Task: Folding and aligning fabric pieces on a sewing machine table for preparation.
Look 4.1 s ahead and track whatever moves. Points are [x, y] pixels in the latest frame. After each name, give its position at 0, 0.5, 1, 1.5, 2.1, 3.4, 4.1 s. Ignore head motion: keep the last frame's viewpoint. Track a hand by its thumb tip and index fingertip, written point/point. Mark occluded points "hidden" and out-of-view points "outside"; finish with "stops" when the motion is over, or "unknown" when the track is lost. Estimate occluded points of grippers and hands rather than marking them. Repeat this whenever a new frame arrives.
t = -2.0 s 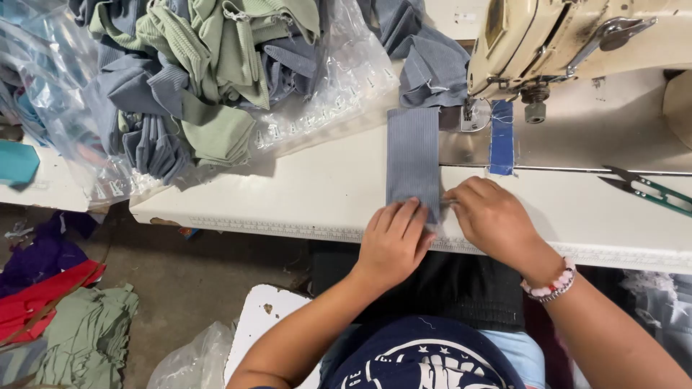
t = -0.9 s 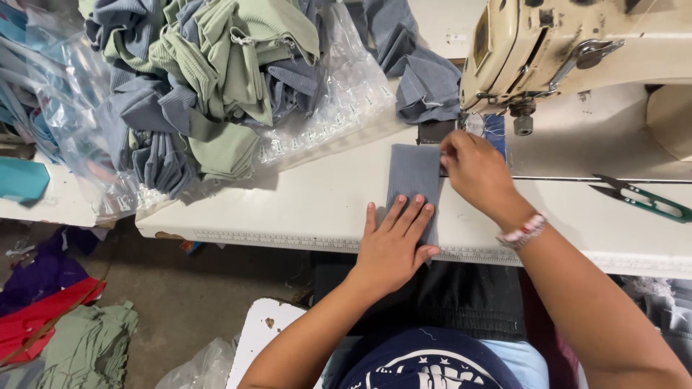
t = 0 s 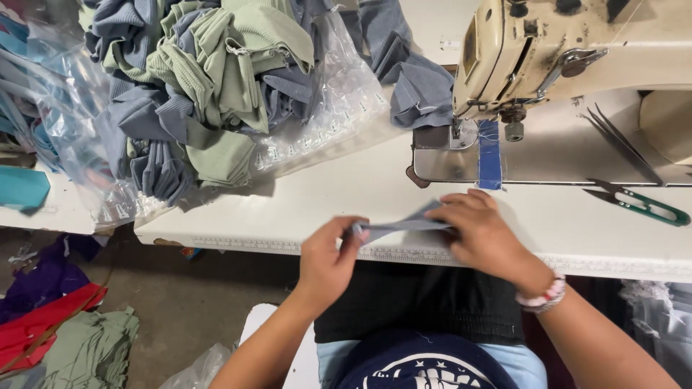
blue-gray ribbed fabric strip: [405, 223] [402, 168] [402, 158] [399, 155] [399, 152] [400, 146] [401, 123]
left hand: [363, 233]/[368, 222] [451, 171]/[454, 150] [440, 167]/[448, 139] [439, 165]/[449, 135] [438, 164]/[450, 133] [442, 162]/[446, 133] [440, 141]/[450, 117]
right hand: [451, 245]/[432, 218] [466, 174]/[465, 146] [451, 170]/[463, 145] [455, 169]/[462, 137] [457, 169]/[458, 152] [454, 179]/[456, 162] [454, 165]/[459, 148]

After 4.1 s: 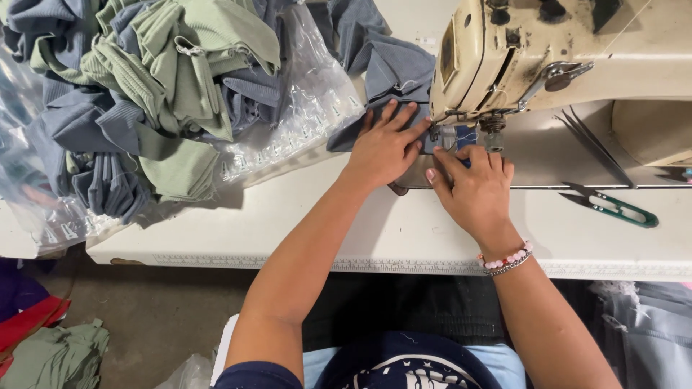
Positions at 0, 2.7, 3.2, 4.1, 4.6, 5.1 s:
blue-gray ribbed fabric strip: [378, 126] [392, 122] [410, 166] [424, 175] [424, 173] [424, 151]
left hand: [419, 145]/[429, 120] [407, 158]/[390, 130] [410, 163]/[431, 140] [431, 212]/[427, 172] [429, 209]/[426, 169] [429, 189]/[427, 148]
right hand: [434, 172]/[438, 155] [550, 229]/[568, 212] [406, 238]/[403, 203] [432, 260]/[437, 229] [436, 250]/[440, 227] [437, 226]/[442, 205]

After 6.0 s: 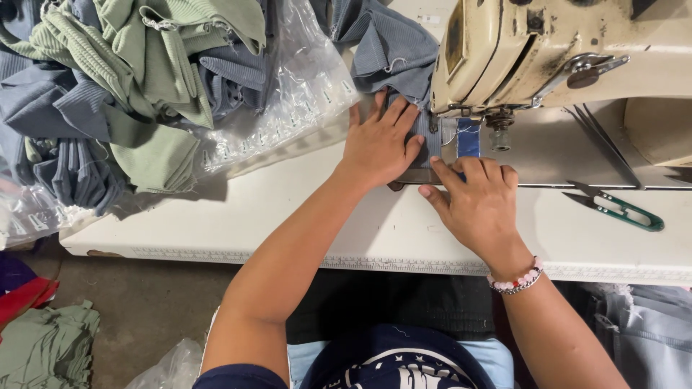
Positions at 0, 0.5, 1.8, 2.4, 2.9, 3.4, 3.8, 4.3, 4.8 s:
blue-gray ribbed fabric strip: [411, 113] [408, 102] [410, 84] [414, 95] [388, 132] [381, 137] [378, 136] [378, 129] [379, 107]
left hand: [420, 138]/[415, 108] [418, 116]/[413, 89] [424, 111]/[412, 75] [427, 112]/[414, 75] [407, 145]/[373, 144] [424, 164]/[429, 138] [416, 160]/[427, 137] [413, 154]/[426, 130] [416, 126]/[423, 102]
right hand: [423, 186]/[435, 164] [423, 168]/[436, 143] unknown

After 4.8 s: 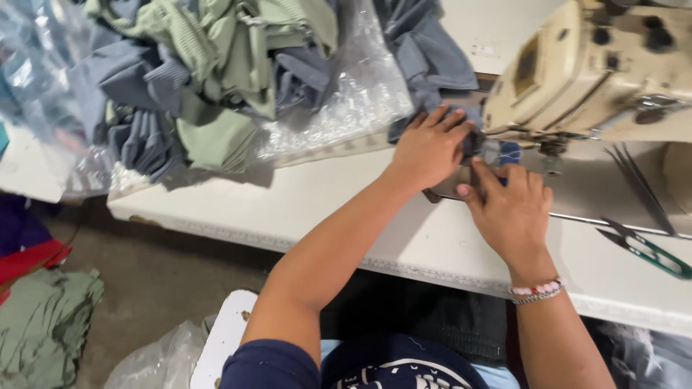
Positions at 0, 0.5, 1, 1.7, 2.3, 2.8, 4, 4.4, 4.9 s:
blue-gray ribbed fabric strip: [160, 84] [160, 84] [160, 84] [160, 84] [153, 67] [135, 61] [453, 230] [436, 227] [431, 223]
metal tweezers: [641, 189] [641, 189] [641, 189] [641, 189] [641, 189] [641, 189] [647, 177] [643, 211] [533, 290]
left hand: [461, 145]/[471, 124] [468, 130]/[473, 105] [379, 89]/[386, 61] [397, 108]/[403, 85] [164, 62]/[146, 35] [109, 68]/[112, 71] [452, 253]/[463, 231] [472, 252]/[465, 242] [469, 232]/[459, 232]
right hand: [462, 188]/[477, 163] [472, 252]/[484, 234] [423, 332]/[441, 311] [447, 242]/[453, 224] [451, 242]/[458, 227] [451, 242]/[458, 228] [623, 184]/[636, 187] [637, 229]/[641, 219] [516, 287]/[518, 284]

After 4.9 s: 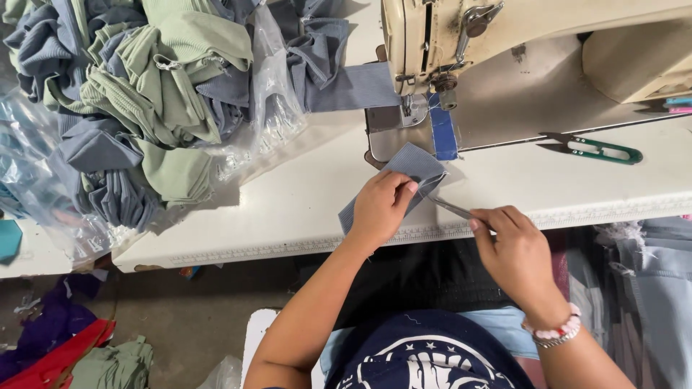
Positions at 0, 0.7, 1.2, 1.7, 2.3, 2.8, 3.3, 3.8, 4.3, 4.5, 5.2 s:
blue-gray ribbed fabric strip: [391, 189] [393, 189] [394, 186] [398, 195] [398, 189] [381, 187] [376, 185] [374, 185] [360, 196] [373, 202] [374, 169]
metal tweezers: [460, 211] [452, 172] [444, 174] [444, 182] [413, 223] [403, 238] [394, 247] [408, 249] [568, 102] stops
left hand: [415, 184]/[409, 187] [436, 216]/[416, 172] [422, 201]/[412, 168] [411, 160]/[422, 148] [416, 165]/[421, 130] [392, 184]/[399, 153] [397, 183]/[405, 147] [400, 185]/[402, 144] [355, 248]/[364, 240] [342, 237]/[347, 227] [410, 166]/[410, 155]
right hand: [471, 219]/[472, 216] [449, 176]/[448, 172] [441, 185]/[441, 180] [450, 187]/[451, 184] [415, 230]/[416, 227] [400, 246]/[404, 242] [395, 246]/[389, 253] [422, 248]/[424, 255] [463, 175]/[476, 142] [389, 215]/[375, 195] [454, 154]/[456, 149]

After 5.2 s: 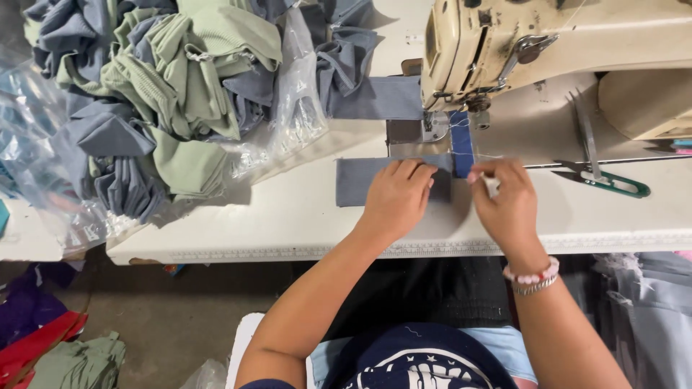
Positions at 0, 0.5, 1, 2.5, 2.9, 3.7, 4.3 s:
blue-gray ribbed fabric strip: [391, 180] [390, 181] [385, 170] [380, 153] [379, 152] [380, 148] [380, 146]
left hand: [430, 180]/[432, 169] [433, 204]/[431, 170] [425, 183]/[430, 148] [420, 164]/[420, 134] [420, 162]/[421, 133] stops
right hand: [473, 173]/[476, 168] [440, 215]/[441, 181] [435, 178]/[439, 149] [428, 185]/[432, 159] stops

